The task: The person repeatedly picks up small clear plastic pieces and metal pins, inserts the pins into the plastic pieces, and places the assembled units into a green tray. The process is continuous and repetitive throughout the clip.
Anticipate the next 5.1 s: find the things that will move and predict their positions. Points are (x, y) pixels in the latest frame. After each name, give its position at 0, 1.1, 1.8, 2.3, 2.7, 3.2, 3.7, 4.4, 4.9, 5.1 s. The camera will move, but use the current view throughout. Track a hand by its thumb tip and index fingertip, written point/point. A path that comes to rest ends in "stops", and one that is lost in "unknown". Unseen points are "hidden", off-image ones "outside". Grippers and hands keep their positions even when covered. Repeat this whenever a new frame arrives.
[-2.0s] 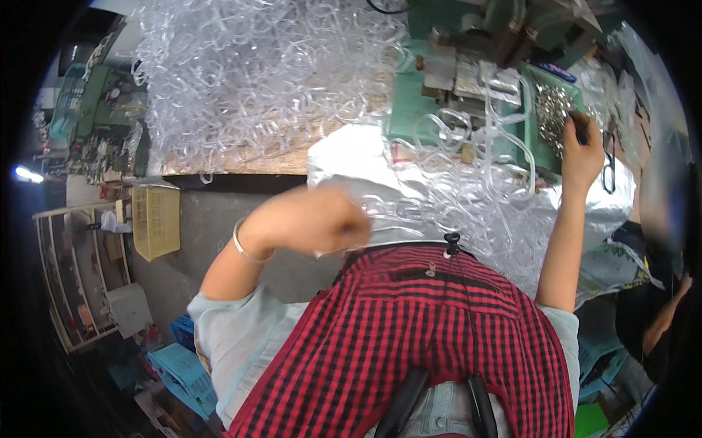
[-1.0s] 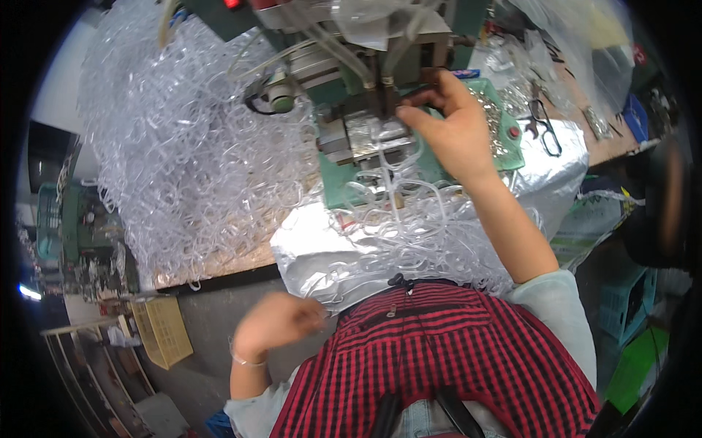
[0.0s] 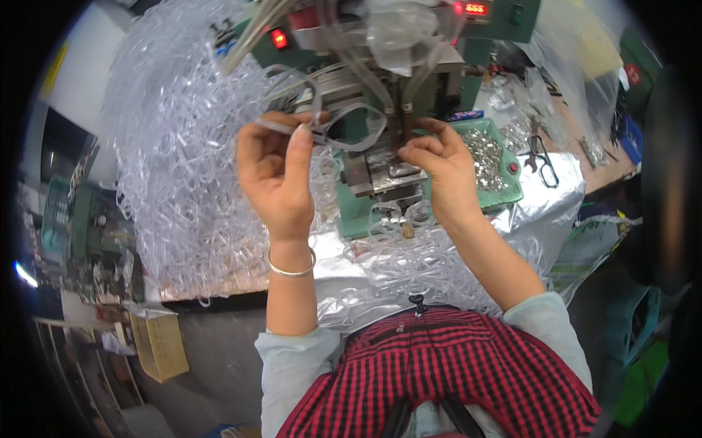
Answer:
clear plastic eyeglass frame: (318, 112) (416, 199) (416, 199) (416, 199) hidden hidden hidden hidden hidden hidden
clear plastic eyeglass frame: hidden hidden hidden (280, 159) (397, 208) (425, 204) (417, 204) (417, 204) hidden hidden
clear plastic eyeglass frame: hidden hidden hidden hidden hidden hidden hidden (237, 217) (311, 141) (414, 208)
left hand: (300, 134)/(290, 124) (271, 263)/(263, 253) (214, 245)/(211, 246) (268, 172)/(256, 163) (395, 218)/(392, 207) (419, 224)/(417, 222) (226, 274)/(222, 267) (234, 226)/(234, 225) (290, 153)/(275, 139) (393, 222)/(397, 214)
right hand: (406, 150)/(415, 124) (490, 168)/(489, 159) (498, 171)/(495, 161) (413, 150)/(420, 117) (450, 160)/(449, 142) (475, 154)/(472, 148) (482, 145)/(482, 136) (422, 148)/(419, 135) (413, 156)/(419, 122) (458, 163)/(460, 145)

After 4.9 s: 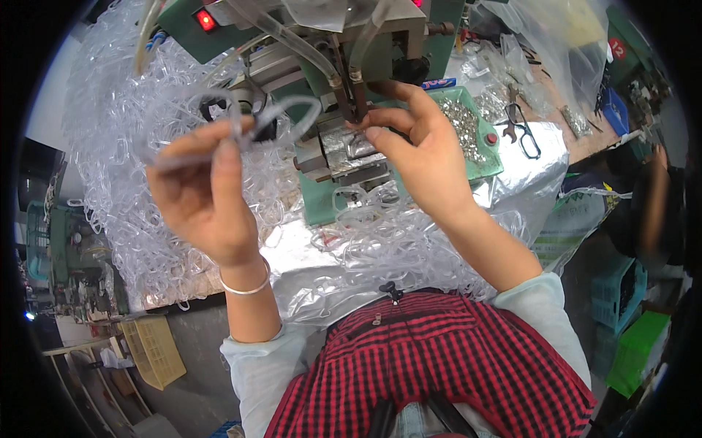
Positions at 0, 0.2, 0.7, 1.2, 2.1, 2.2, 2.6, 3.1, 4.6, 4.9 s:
clear plastic eyeglass frame: (239, 131) (371, 197) (379, 188) (374, 192) (374, 192) (374, 192) hidden hidden hidden hidden
clear plastic eyeglass frame: hidden hidden hidden hidden (218, 163) (237, 125) (374, 178) (382, 184) hidden hidden
clear plastic eyeglass frame: hidden hidden hidden hidden hidden hidden hidden hidden (232, 101) (356, 198)
left hand: (220, 149)/(200, 137) (352, 210)/(354, 203) (381, 223)/(387, 207) (180, 270)/(177, 271) (204, 176)/(188, 161) (217, 144)/(200, 129) (365, 208)/(367, 206) (336, 221)/(335, 212) (225, 125)/(229, 102) (344, 202)/(366, 202)
right hand: (371, 133)/(376, 92) (426, 134)/(428, 115) (464, 122)/(462, 115) (450, 121)/(450, 111) (369, 125)/(377, 91) (365, 124)/(374, 90) (438, 137)/(442, 123) (459, 118)/(458, 109) (367, 133)/(371, 90) (445, 141)/(448, 124)

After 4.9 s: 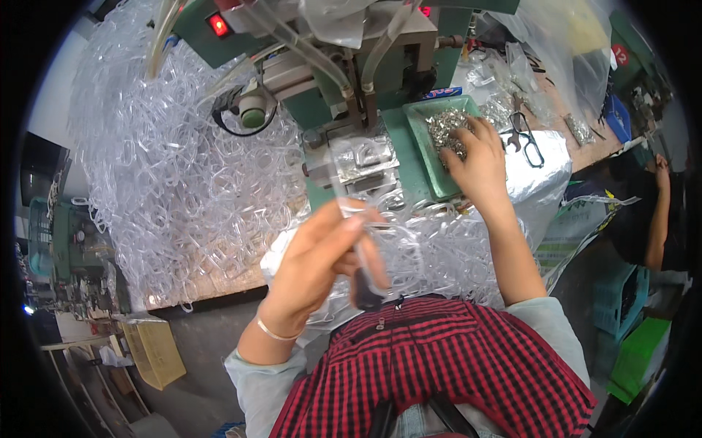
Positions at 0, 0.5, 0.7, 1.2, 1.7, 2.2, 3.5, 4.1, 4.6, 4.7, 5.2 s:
clear plastic eyeglass frame: (362, 208) (381, 193) (383, 205) (383, 205) (383, 205) hidden hidden hidden hidden hidden hidden
clear plastic eyeglass frame: hidden hidden hidden hidden hidden (235, 104) (248, 141) (387, 194) stops
small heap of clear eyeglass frames: (428, 257) (428, 257) (428, 257) (474, 267) (487, 274) hidden hidden hidden hidden hidden hidden
left hand: (350, 211)/(371, 211) (378, 192)/(394, 201) (356, 244)/(356, 255) (458, 306)/(448, 272) (240, 269)/(238, 262) (222, 130)/(212, 124) (229, 161)/(222, 155) (379, 206)/(378, 210) (385, 252)/(354, 216) (398, 286)/(383, 245) (226, 250)/(221, 237)
right hand: (447, 150)/(451, 133) (464, 131)/(466, 125) (468, 131)/(468, 122) (464, 124)/(462, 113) (389, 138)/(388, 107) (364, 139)/(371, 98) (368, 155)/(366, 135) (462, 134)/(463, 128) (457, 126)/(456, 118) (452, 124)/(452, 116) (470, 155)/(468, 147)

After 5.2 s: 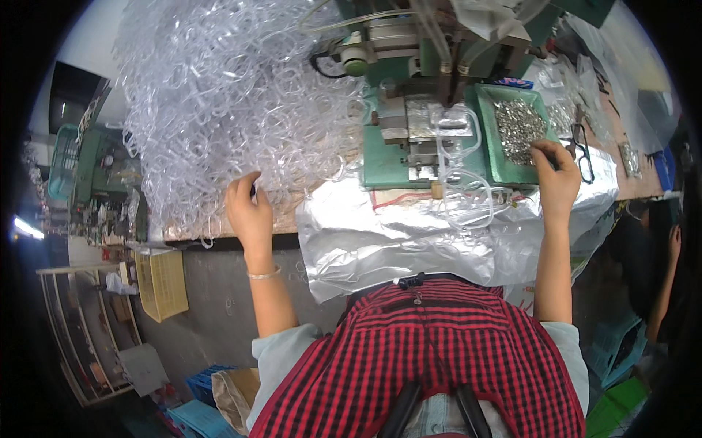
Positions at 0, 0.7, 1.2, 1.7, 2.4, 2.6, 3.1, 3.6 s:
clear plastic eyeglass frame: hidden (341, 50) (457, 171) (460, 166) (455, 165) (455, 165) (455, 165) hidden
clear plastic eyeglass frame: hidden hidden hidden hidden hidden hidden (261, 155) (450, 158)
left hand: (264, 189)/(262, 175) (306, 65)/(286, 33) (446, 159)/(451, 169) (450, 157)/(454, 164) (279, 172)/(279, 159) (276, 183)/(275, 173) (262, 163)/(253, 152) (445, 147)/(462, 167)
right hand: (533, 150)/(533, 142) (447, 100)/(455, 76) (520, 137)/(527, 131) (530, 127)/(530, 119) (526, 136)/(526, 128) (528, 149)/(527, 138) (448, 104)/(462, 67) (510, 130)/(517, 118)

